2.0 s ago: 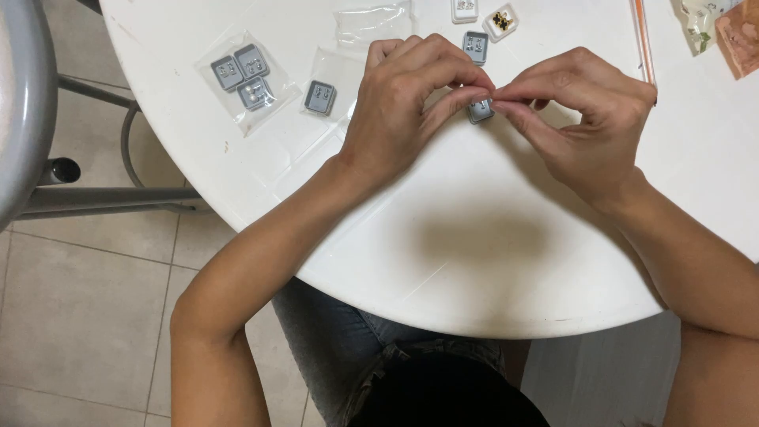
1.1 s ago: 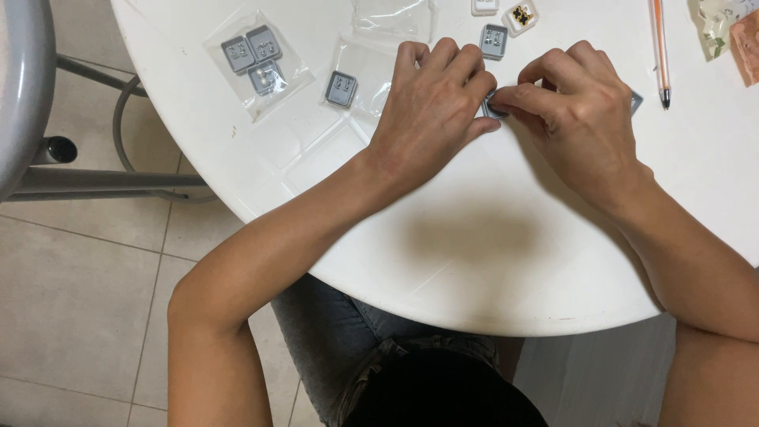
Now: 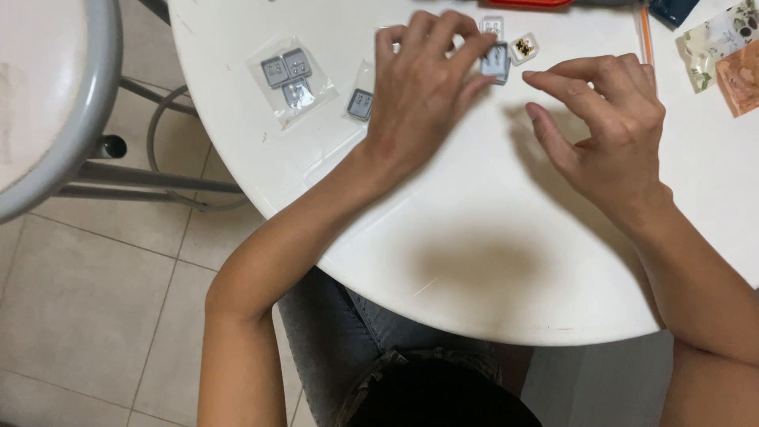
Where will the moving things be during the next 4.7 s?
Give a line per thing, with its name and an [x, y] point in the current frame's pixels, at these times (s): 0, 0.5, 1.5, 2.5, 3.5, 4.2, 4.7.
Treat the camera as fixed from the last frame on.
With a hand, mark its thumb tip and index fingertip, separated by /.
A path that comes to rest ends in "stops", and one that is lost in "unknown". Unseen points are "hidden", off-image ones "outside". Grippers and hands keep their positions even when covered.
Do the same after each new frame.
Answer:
small gray earring case: [495, 59] [467, 40] stops
small gray earring case: [361, 104] [375, 127] [406, 175] [466, 180] [485, 149] stops
clear plastic bag: [361, 91] [361, 91] [434, 174] [494, 165] [386, 96] stops
left hand: [493, 80]/[493, 37] [451, 51]/outside [422, 192]/[413, 145] [465, 196]/[439, 168] [491, 164]/[475, 137] [491, 164]/[475, 137] [492, 157]/[469, 139]
right hand: [534, 98]/[531, 76] [558, 90]/[551, 87] [504, 176]/[471, 182] [477, 186]/[478, 175] [492, 142]/[500, 138] [497, 140]/[501, 143] [501, 139]/[503, 143]

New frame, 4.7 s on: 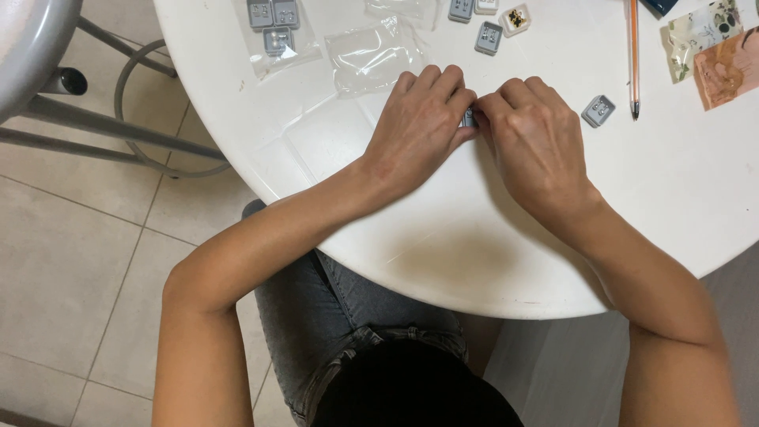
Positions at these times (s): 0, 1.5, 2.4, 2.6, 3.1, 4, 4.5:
small gray earring case: [467, 117] [504, 89] stops
left hand: [478, 129]/[458, 108] [503, 126]/[515, 111] [582, 30]/[566, 42] [562, 40]/[549, 51] [572, 64]/[554, 53] [553, 57]/[541, 58] [545, 61]/[534, 76]
right hand: [489, 110]/[491, 116] [516, 93]/[504, 146] [571, 46]/[572, 45] [566, 57]/[562, 48] [565, 51]/[545, 100] [554, 59]/[531, 99] [522, 82]/[539, 96]

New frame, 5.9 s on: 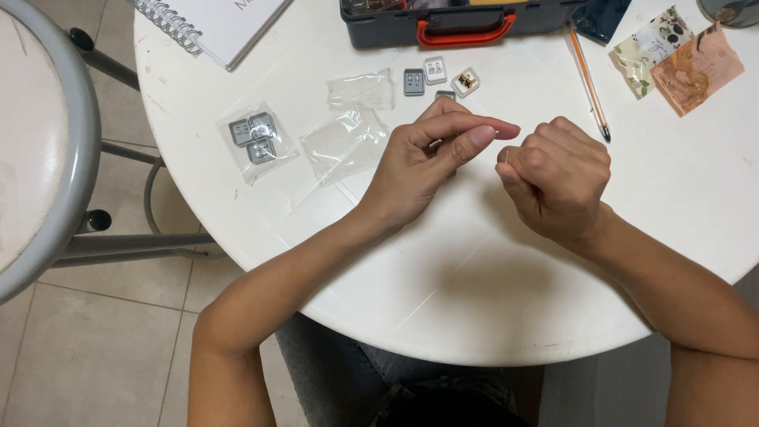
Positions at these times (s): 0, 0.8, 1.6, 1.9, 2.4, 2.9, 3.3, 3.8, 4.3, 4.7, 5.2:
tiny stud earring: [506, 157] [503, 158] [505, 162] [503, 166] [506, 170] [492, 123] hidden hidden hidden hidden hidden
tiny stud earring: hidden hidden hidden hidden hidden hidden hidden hidden hidden [499, 137] [499, 159]
left hand: [487, 131]/[504, 124] [490, 149]/[511, 132] [495, 156]/[509, 141] [493, 160]/[507, 145] [497, 162]/[507, 149] [485, 124]/[490, 117] [417, 117]/[426, 136] [414, 126]/[423, 140] [448, 167]/[433, 145] [482, 146]/[477, 115] [466, 158]/[488, 156]
right hand: [499, 169]/[505, 170] [502, 162]/[505, 165] [505, 172]/[505, 178] [506, 173]/[502, 176] [509, 176]/[499, 182] [489, 115]/[510, 112] [440, 157]/[445, 157] [440, 153]/[441, 157] [450, 149]/[456, 148] [505, 133]/[502, 131] [529, 130]/[508, 158]

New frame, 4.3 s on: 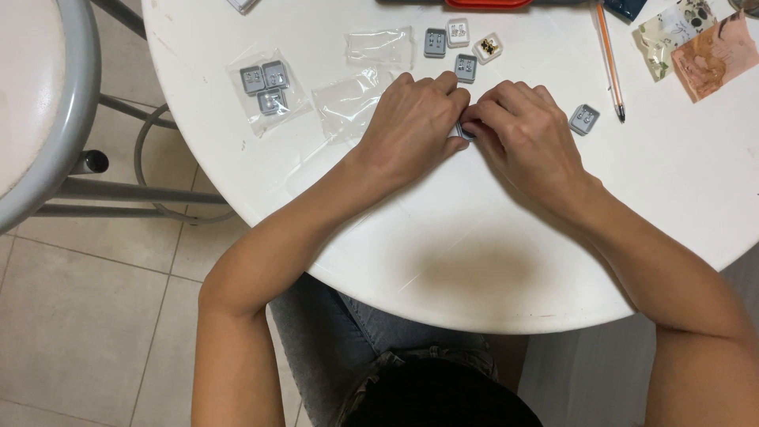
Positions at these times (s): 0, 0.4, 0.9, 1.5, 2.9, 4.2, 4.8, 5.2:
small gray earring case: [464, 132] [480, 130] stops
tiny stud earring: hidden [523, 108] [531, 122] hidden hidden hidden [536, 92] [533, 106]
left hand: [462, 140]/[450, 115] [514, 109]/[513, 76] [506, 113]/[525, 115] [531, 123]/[527, 115] [498, 102]/[506, 108] [486, 114]/[483, 133] [482, 58]/[502, 61] [513, 92]/[530, 89]
right hand: [468, 119]/[475, 119] [530, 104]/[526, 101] [562, 97]/[534, 127] [539, 121]/[523, 134] [524, 115]/[527, 144] [483, 128]/[505, 129] [544, 93]/[537, 125] [524, 124]/[512, 129]

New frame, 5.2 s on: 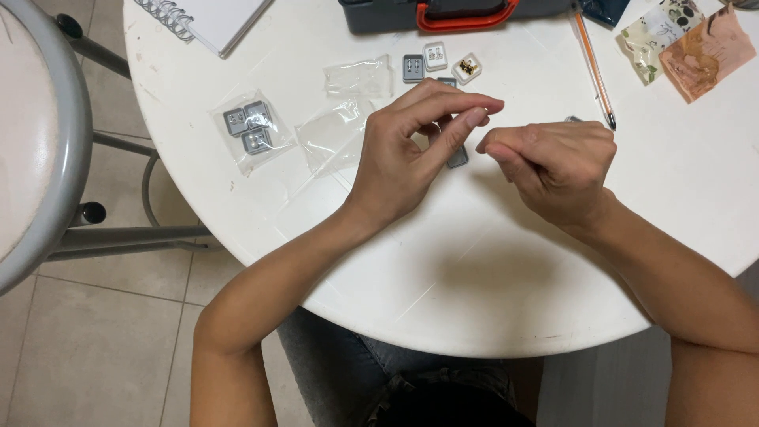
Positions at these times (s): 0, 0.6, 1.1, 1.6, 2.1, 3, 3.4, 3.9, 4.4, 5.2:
tiny stud earring: [505, 124] [499, 148] [501, 146] [500, 146] [500, 147] [493, 159] [502, 151] [503, 157] [501, 143] [495, 132]
left hand: [479, 115]/[496, 110] [489, 136]/[511, 124] [491, 139]/[508, 127] [490, 128]/[499, 120] [486, 136]/[506, 125] [484, 130]/[501, 119] [489, 140]/[508, 128] [492, 149]/[506, 136] [485, 139]/[497, 129] [484, 129]/[492, 120]
right hand: [498, 142]/[490, 146] [498, 152]/[501, 153] [501, 158]/[501, 156] [516, 150]/[508, 151] [500, 152]/[514, 156] [497, 163]/[499, 164] [505, 155]/[511, 157] [509, 158]/[514, 165] [513, 142]/[502, 143] [496, 135]/[505, 130]

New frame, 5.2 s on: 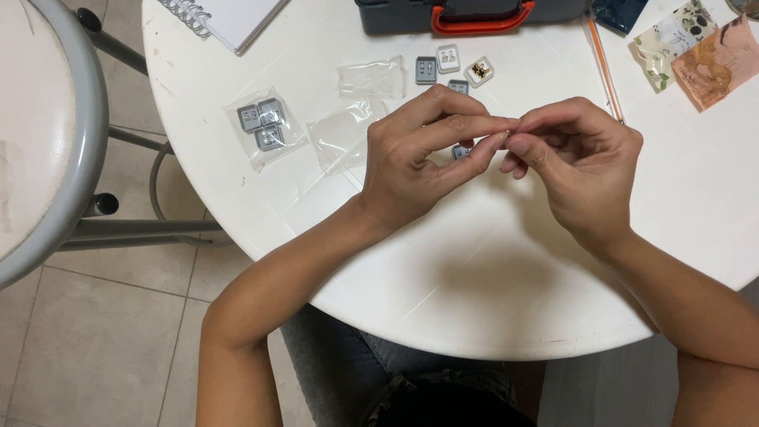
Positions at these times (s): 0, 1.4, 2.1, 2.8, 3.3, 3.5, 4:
tiny stud earring: [511, 133] [517, 147] [521, 158] [483, 148] [492, 150] [490, 146] [485, 134]
left hand: [500, 129]/[510, 120] [506, 140]/[523, 129] [508, 152]/[528, 141] [489, 158]/[482, 138] [492, 153]/[482, 148] [491, 145]/[483, 142] [466, 167]/[457, 127]
right hand: [510, 136]/[520, 132] [512, 149]/[531, 143] [523, 152]/[534, 153] [490, 145]/[494, 146] [500, 145]/[506, 137] [497, 149]/[504, 142] [488, 132]/[496, 130]

